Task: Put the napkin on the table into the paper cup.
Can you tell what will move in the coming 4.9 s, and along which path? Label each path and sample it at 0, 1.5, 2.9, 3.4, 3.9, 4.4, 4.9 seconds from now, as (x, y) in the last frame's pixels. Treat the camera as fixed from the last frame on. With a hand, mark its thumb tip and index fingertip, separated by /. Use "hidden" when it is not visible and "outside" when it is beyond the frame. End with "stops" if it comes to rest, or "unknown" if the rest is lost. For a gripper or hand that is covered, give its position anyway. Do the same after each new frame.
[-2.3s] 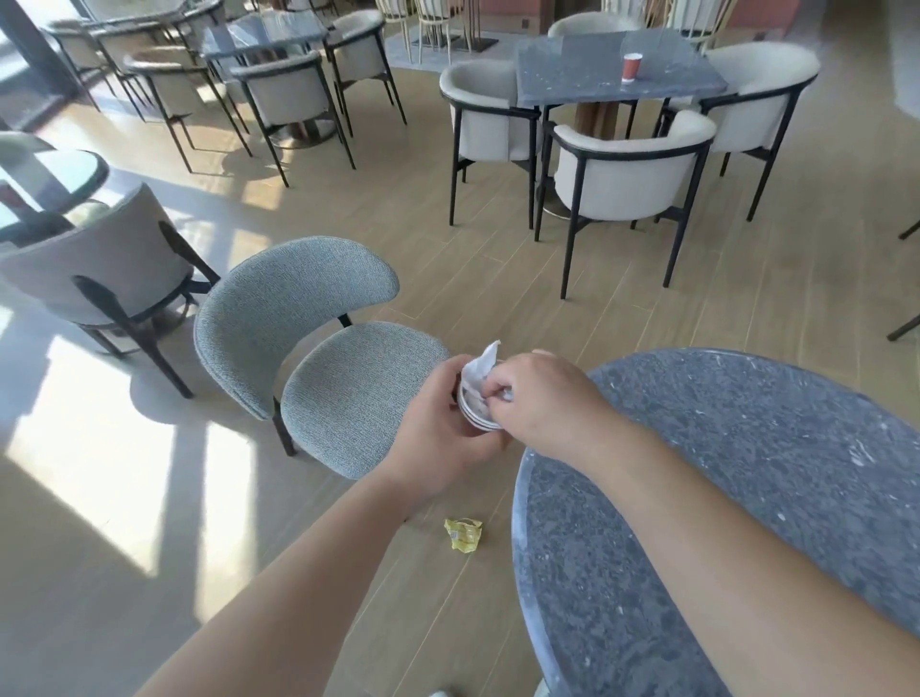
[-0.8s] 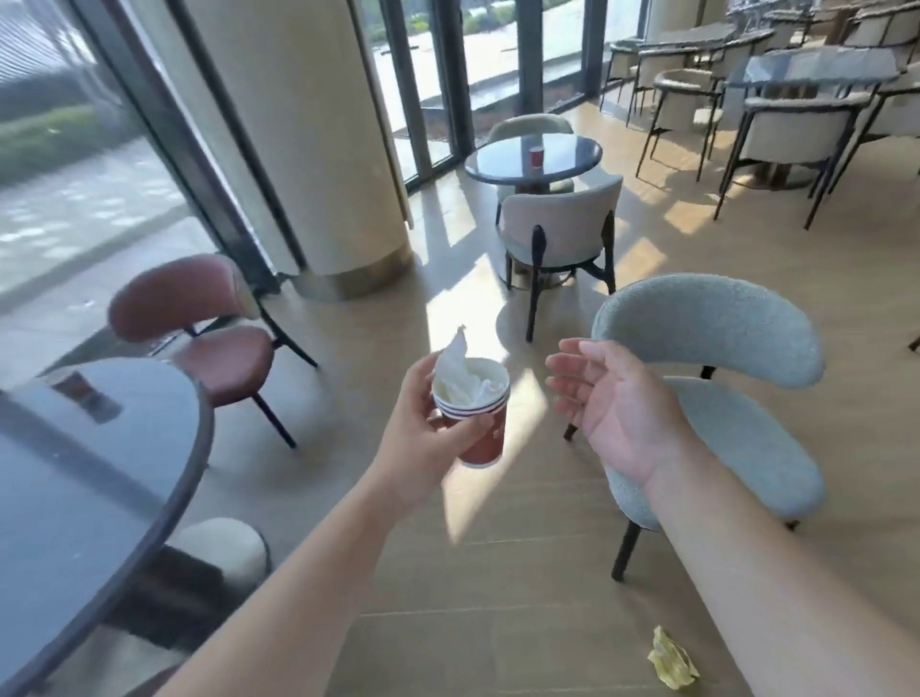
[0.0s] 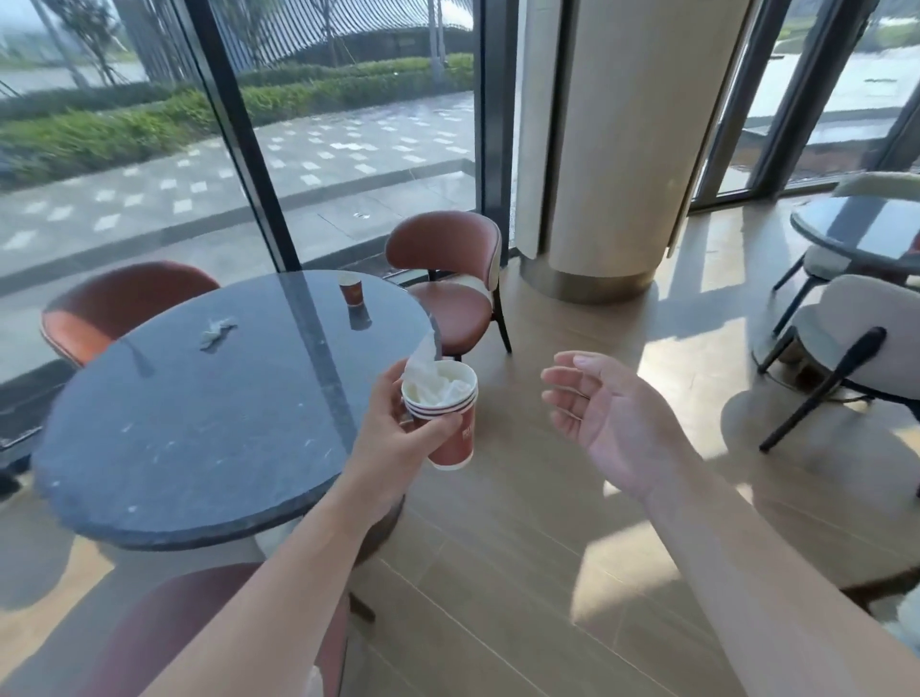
stack of red paper cups: (443, 412) (422, 247) (329, 241) (342, 259) (345, 274) (303, 251) (250, 269)
white paper napkin: (430, 378) (406, 230) (318, 236) (337, 258) (341, 274) (290, 250) (236, 266)
red paper cup: (352, 292) (352, 292) (352, 292) (352, 292) (335, 281) (315, 268) (265, 288)
left hand: (460, 423)/(426, 363) (433, 241)/(396, 232) (339, 240)/(314, 234) (358, 259)/(333, 259) (361, 272)/(334, 273) (314, 249)/(290, 253) (260, 259)/(230, 273)
right hand: (572, 365)/(556, 361) (473, 212)/(467, 215) (349, 222)/(346, 223) (357, 227)/(354, 229) (354, 242)/(350, 242) (318, 238)/(315, 236) (274, 267)/(273, 267)

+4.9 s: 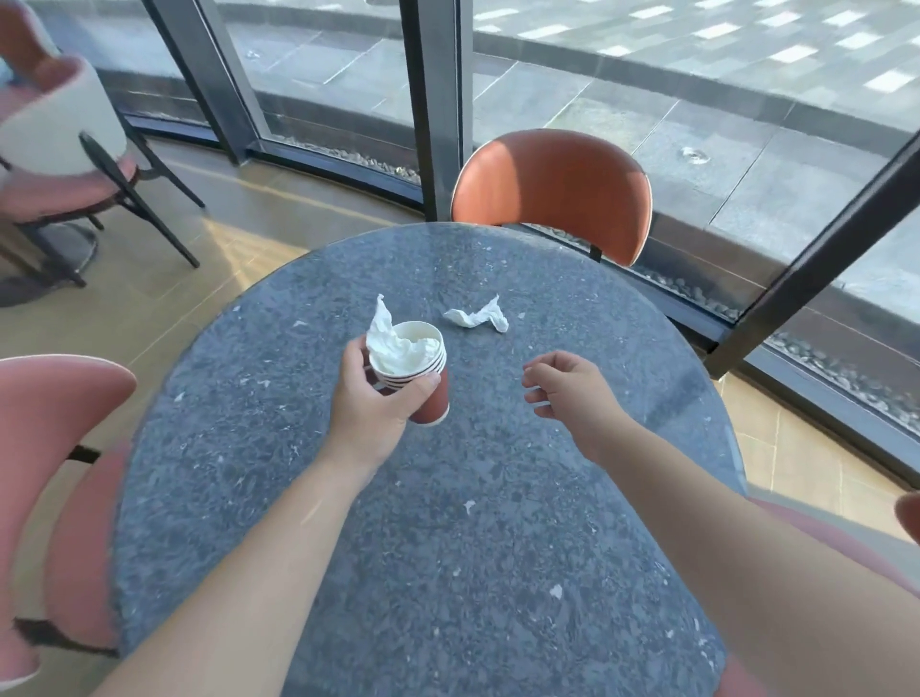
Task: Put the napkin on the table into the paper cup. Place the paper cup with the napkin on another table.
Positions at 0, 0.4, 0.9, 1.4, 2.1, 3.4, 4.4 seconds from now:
stack of red paper cups: (414, 369) (412, 331) (409, 334) (381, 334) (126, 448) hidden hidden
white paper napkin: (397, 345) (397, 314) (395, 319) (365, 316) (91, 419) hidden hidden
red paper cup: (430, 401) (427, 362) (423, 362) (397, 365) hidden hidden hidden
crumpled white napkin: (479, 315) (479, 315) (463, 317) (413, 282) (82, 404) hidden hidden
left hand: (437, 378)/(394, 339) (434, 334)/(397, 312) (426, 334)/(393, 319) (400, 338)/(364, 313) (208, 465)/(126, 387) unknown
right hand: (530, 375)/(526, 374) (491, 329)/(494, 326) (468, 318)/(477, 321) (419, 285)/(419, 283) (103, 434)/(153, 449) unknown

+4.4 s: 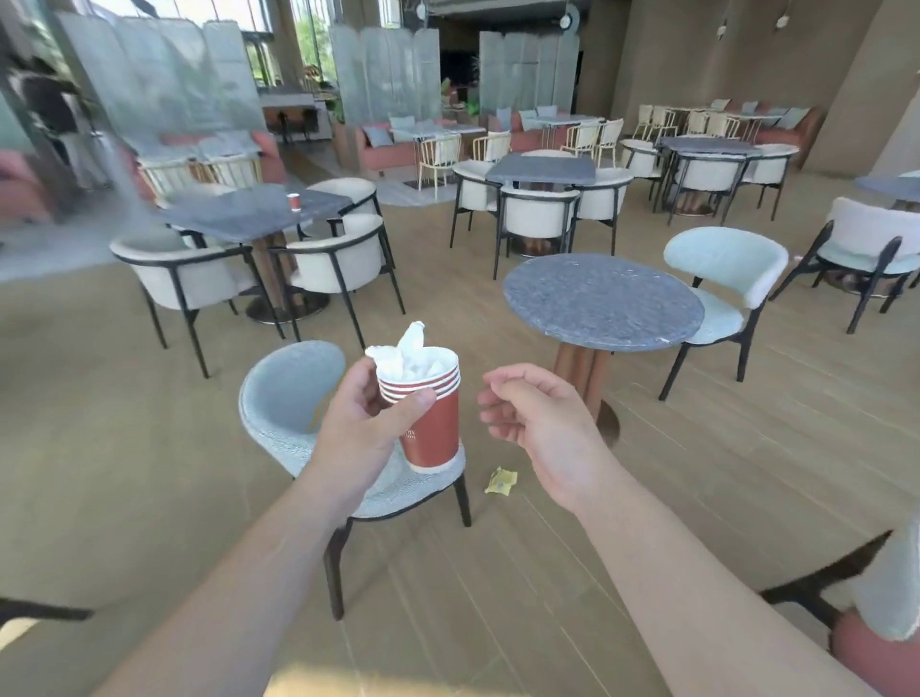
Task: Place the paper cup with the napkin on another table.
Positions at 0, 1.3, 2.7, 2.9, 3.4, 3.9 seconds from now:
stack of red paper cups: (423, 407) outside outside outside outside outside
white paper napkin: (413, 355) outside outside outside outside outside
red paper cup: (430, 437) (28, 499) outside outside outside outside
crumpled white napkin: (387, 359) outside outside outside outside outside
left hand: (429, 394)/(414, 358) outside outside outside outside outside
right hand: (495, 389)/(479, 386) (41, 413)/(23, 423) outside outside outside outside

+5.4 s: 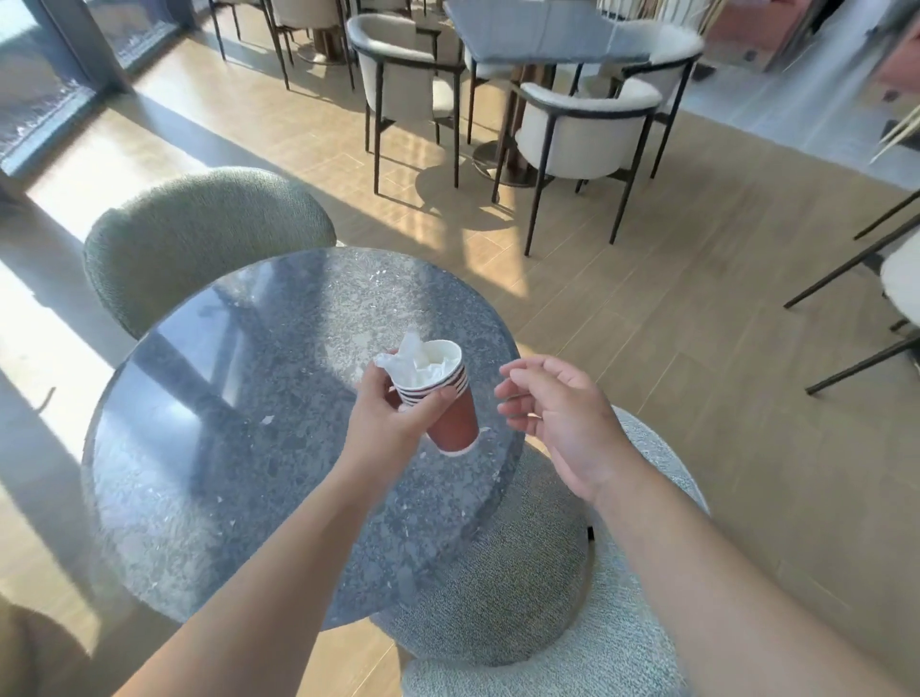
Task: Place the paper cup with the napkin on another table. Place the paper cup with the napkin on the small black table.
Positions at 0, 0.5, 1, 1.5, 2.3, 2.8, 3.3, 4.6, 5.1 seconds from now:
stack of red paper cups: (438, 394) (811, 404) outside outside outside outside outside outside outside
white paper napkin: (417, 362) (795, 341) outside outside outside outside outside outside outside
crumpled white napkin: (394, 365) (762, 342) outside outside outside outside outside outside outside
red paper cup: (453, 425) (814, 443) outside outside outside outside outside outside outside
left hand: (450, 395)/(417, 364) (832, 395)/(785, 353) outside outside outside outside outside outside outside
right hand: (509, 373)/(499, 373) (914, 392)/(912, 390) outside outside outside outside outside outside outside

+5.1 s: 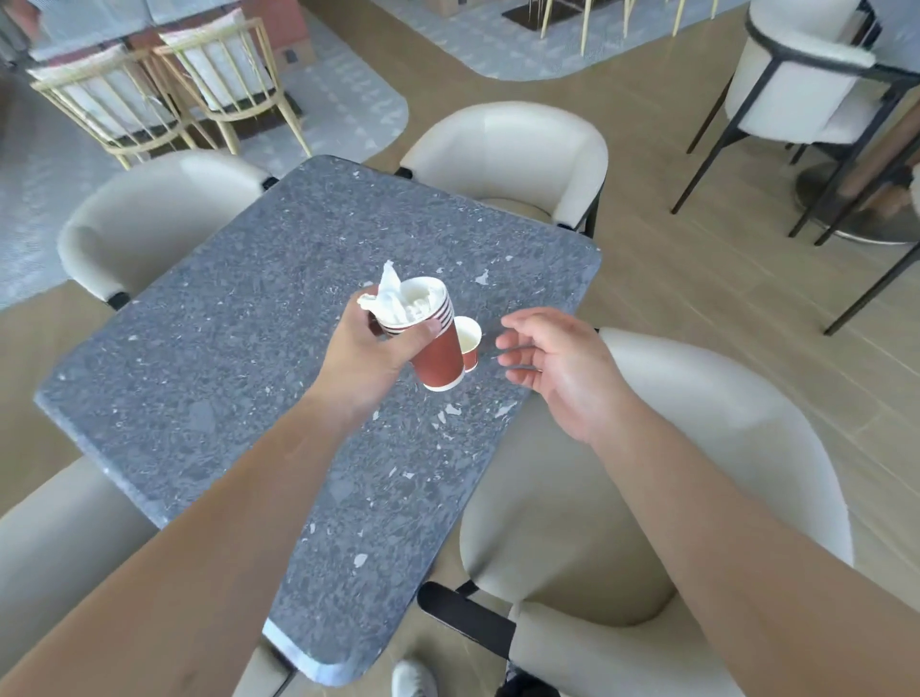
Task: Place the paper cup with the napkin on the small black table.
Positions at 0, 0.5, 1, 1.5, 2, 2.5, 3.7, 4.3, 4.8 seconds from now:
stack of red paper cups: (427, 332) (468, 298) (456, 312) (456, 333) (432, 289) (346, 332) hidden hidden hidden
white paper napkin: (398, 297) (450, 278) (447, 305) (447, 328) (410, 270) (308, 292) hidden hidden hidden
crumpled white napkin: (378, 305) (434, 284) (434, 309) (436, 333) (393, 278) (284, 302) hidden hidden hidden
red paper cup: (437, 359) (478, 322) hidden hidden hidden hidden hidden hidden hidden
red paper cup: (466, 343) (466, 343) (466, 343) (462, 365) (448, 318) (368, 363) hidden hidden hidden
left hand: (436, 327)/(409, 303) (486, 302)/(452, 273) (474, 330)/(439, 293) (468, 348)/(439, 317) (448, 291)/(410, 263) (355, 319)/(321, 300) unknown
right hand: (508, 324)/(501, 323) (520, 300)/(516, 301) (523, 299)/(520, 299) (508, 310)/(505, 312) (488, 287)/(482, 286) (409, 303)/(402, 303) unknown

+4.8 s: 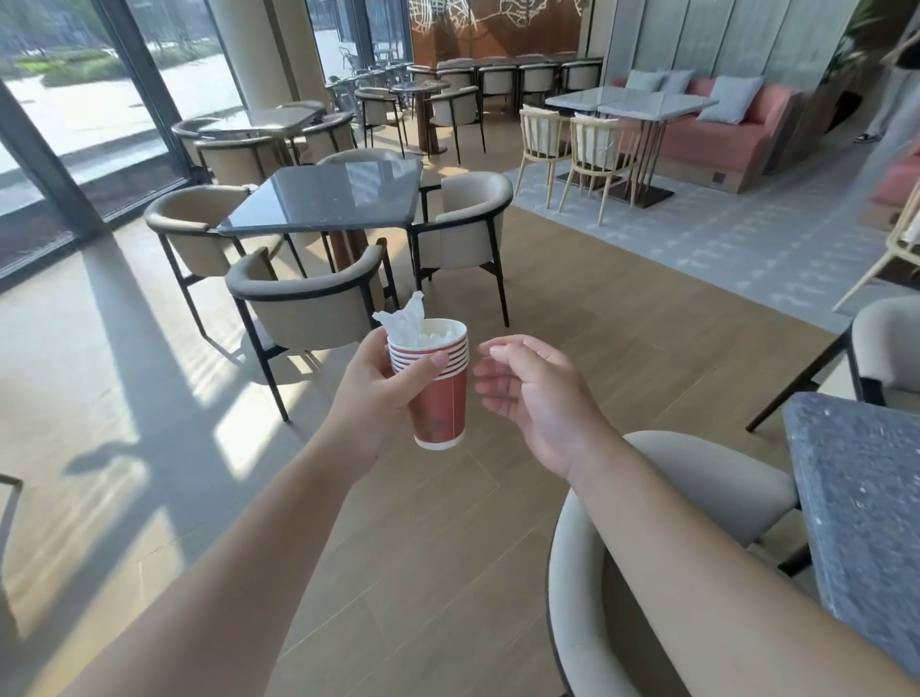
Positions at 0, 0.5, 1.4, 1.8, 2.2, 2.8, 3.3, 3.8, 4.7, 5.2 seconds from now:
stack of red paper cups: (433, 384) (363, 286) (418, 205) (493, 156) (514, 149) (526, 120) (537, 115) (571, 93) (557, 85) (550, 79)
white paper napkin: (413, 322) (354, 247) (415, 175) (491, 128) (512, 124) (525, 101) (536, 97) (571, 77) (555, 73) (548, 68)
crumpled white napkin: (392, 323) (341, 246) (406, 175) (483, 127) (505, 123) (519, 101) (531, 97) (566, 76) (551, 73) (544, 68)
red paper cup: (438, 412) (361, 301) (414, 213) (492, 162) (514, 154) (524, 123) (535, 117) (571, 95) (558, 86) (550, 81)
left hand: (446, 358)/(429, 332) (363, 265)/(369, 256) (421, 184)/(427, 190) (498, 137)/(501, 142) (518, 130)/(521, 137) (529, 108)/(532, 111) (540, 100)/(542, 108) (576, 80)/(574, 86) (560, 74)/(558, 79) (552, 69)/(550, 75)
right hand: (494, 350)/(479, 349) (403, 264)/(393, 265) (447, 189)/(442, 192) (521, 144)/(515, 144) (540, 141)/(535, 140) (545, 106)/(543, 110) (556, 104)/(553, 106) (591, 81)/(586, 85) (573, 75)/(571, 76) (564, 67)/(562, 69)

